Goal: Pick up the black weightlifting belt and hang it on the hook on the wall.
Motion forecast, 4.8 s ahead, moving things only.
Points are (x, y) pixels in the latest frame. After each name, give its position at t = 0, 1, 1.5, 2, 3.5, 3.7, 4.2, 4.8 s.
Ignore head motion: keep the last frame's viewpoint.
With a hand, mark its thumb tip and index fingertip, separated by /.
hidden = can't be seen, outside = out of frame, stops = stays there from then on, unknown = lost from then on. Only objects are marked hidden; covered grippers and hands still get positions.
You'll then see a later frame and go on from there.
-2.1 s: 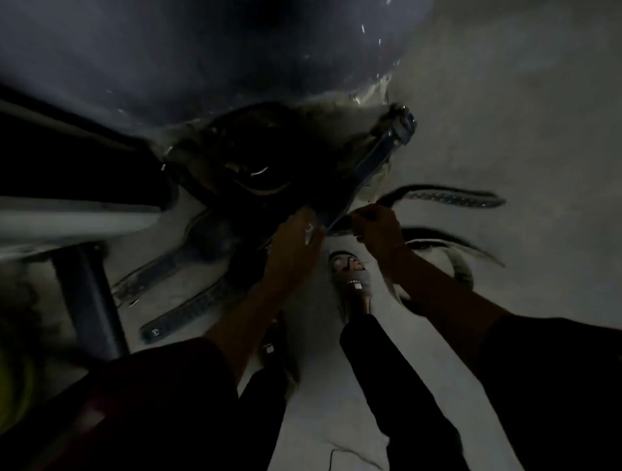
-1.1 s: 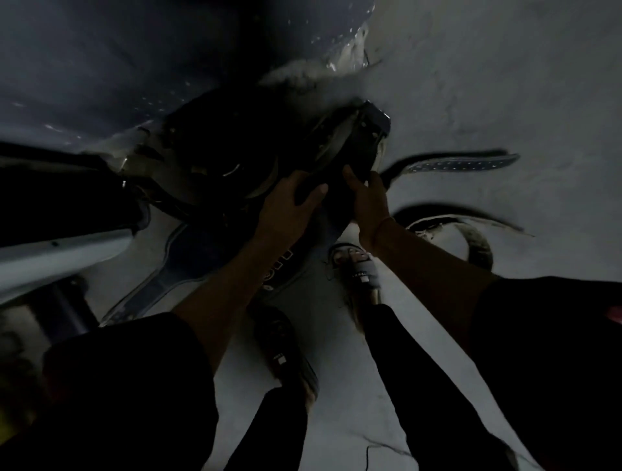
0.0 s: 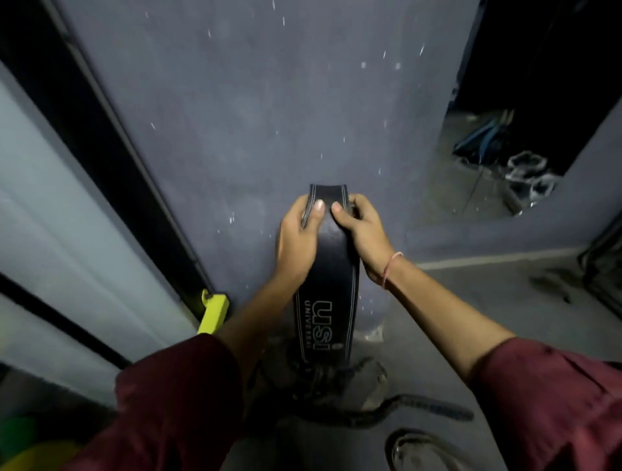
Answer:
black leather USI weightlifting belt: (328, 291) (324, 146) (285, 139) (324, 88) (345, 22) outside (330, 6) (301, 18)
left hand: (320, 203)/(324, 199) outside outside outside (329, 128)/(307, 137) (335, 68)/(315, 54) outside outside
right hand: (333, 208)/(331, 204) outside (303, 76)/(294, 69) outside outside outside outside (312, 152)/(311, 130)

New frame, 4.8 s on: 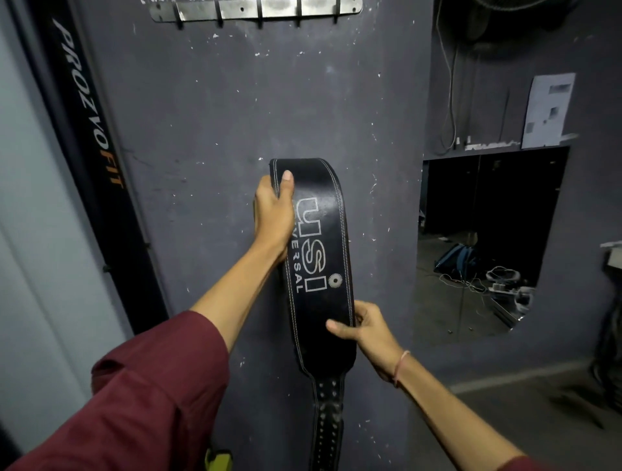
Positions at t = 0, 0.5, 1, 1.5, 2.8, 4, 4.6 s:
black leather USI weightlifting belt: (316, 253) (334, 279) (348, 307) (343, 329) (336, 349) (339, 347) (299, 342)
left hand: (294, 170)/(296, 185) (304, 205)/(311, 225) (314, 181)/(318, 183) (321, 207)/(321, 225) (334, 174)/(338, 176) (331, 218)/(330, 226) (277, 140)/(281, 146)
right hand: (327, 327)/(324, 310) (335, 186)/(332, 185) (339, 216)/(341, 220) (344, 191)/(344, 187) (349, 196)/(345, 184) (347, 186)/(340, 178) (310, 179)/(309, 169)

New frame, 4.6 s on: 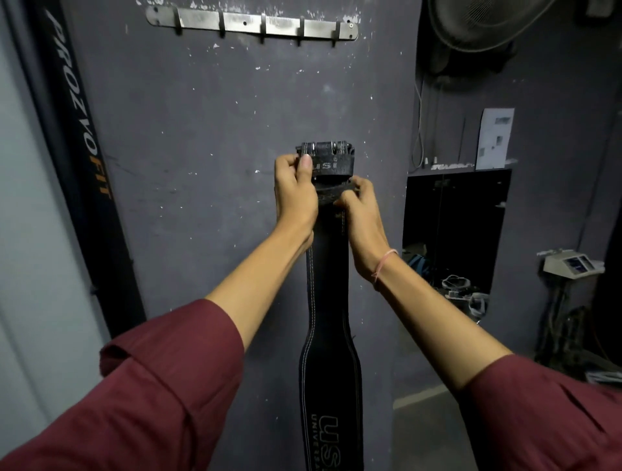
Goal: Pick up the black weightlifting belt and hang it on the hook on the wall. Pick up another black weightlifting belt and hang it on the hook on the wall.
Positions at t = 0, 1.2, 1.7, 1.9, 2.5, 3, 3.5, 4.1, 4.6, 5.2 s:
black leather USI weightlifting belt: (330, 359) (375, 169) (359, 149) (355, 152) (356, 176) (376, 132) stops
left hand: (304, 155)/(306, 160) (334, 61)/(336, 72) (323, 29)/(321, 45) (325, 38)/(323, 51) (321, 129)/(320, 131) (315, 258)/(315, 258) (310, 430)/(314, 434) outside outside outside
right hand: (338, 193)/(334, 184) (370, 57)/(358, 69) (357, 32)/(352, 48) (358, 39)/(351, 54) (341, 137)/(346, 132) (330, 259)/(334, 254) (331, 431)/(331, 426) outside outside outside

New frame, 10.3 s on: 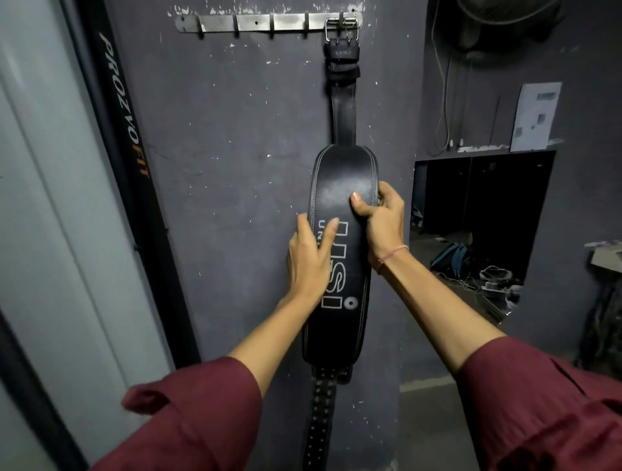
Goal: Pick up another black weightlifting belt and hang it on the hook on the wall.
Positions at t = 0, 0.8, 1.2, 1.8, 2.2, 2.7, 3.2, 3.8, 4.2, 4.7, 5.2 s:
black leather USI weightlifting belt: (340, 262) (324, 248) (337, 264) (360, 303) (352, 298) (364, 319) (344, 344) (358, 302) (360, 319) (355, 335) (349, 322)
left hand: (333, 218)/(319, 229) (291, 178)/(298, 203) (309, 214)/(312, 225) (336, 207)/(341, 190) (309, 170)/(341, 202) (335, 172)/(336, 167) (357, 194)/(357, 188) (349, 262)/(348, 266) (325, 182)/(340, 191) (335, 155)/(343, 168) (328, 163)/(335, 169)
right hand: (349, 199)/(353, 192) (323, 257)/(331, 236) (335, 209)/(338, 187) (350, 196)/(347, 201) (349, 226)/(360, 208) (354, 229)/(360, 236) (354, 276)/(360, 276) (351, 185)/(352, 178) (358, 208)/(360, 203) (347, 231)/(349, 220) (354, 246)/(360, 228)

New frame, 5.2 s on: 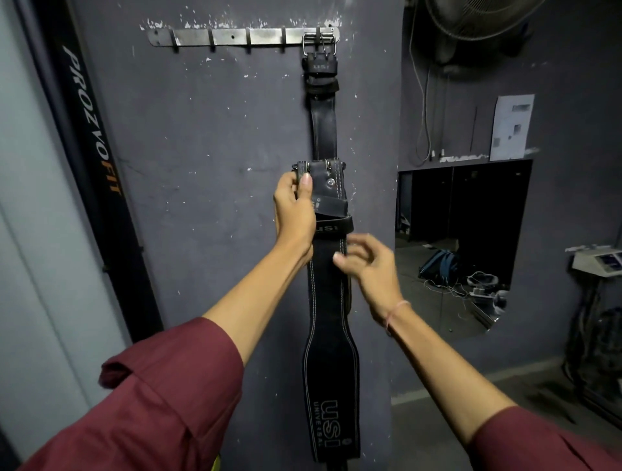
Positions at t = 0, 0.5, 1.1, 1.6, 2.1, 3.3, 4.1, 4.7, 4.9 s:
black leather USI weightlifting belt: (330, 345) (334, 355) (339, 363) (319, 333) (279, 288) (306, 222) (282, 155) (297, 177) (303, 194)
left hand: (305, 179)/(312, 184) (315, 198)/(308, 191) (317, 190)/(325, 205) (290, 178)/(299, 194) (282, 167)/(300, 172) (281, 123)/(289, 134) (262, 31)/(267, 44) (267, 63)/(274, 73) (266, 103)/(269, 107)
right hand: (334, 263)/(340, 244) (340, 180)/(344, 195) (348, 184)/(344, 190) (335, 165)/(323, 189) (324, 141)/(292, 155) (324, 120)/(305, 130) (304, 30)/(298, 51) (297, 74)/(297, 64) (294, 119)/(300, 100)

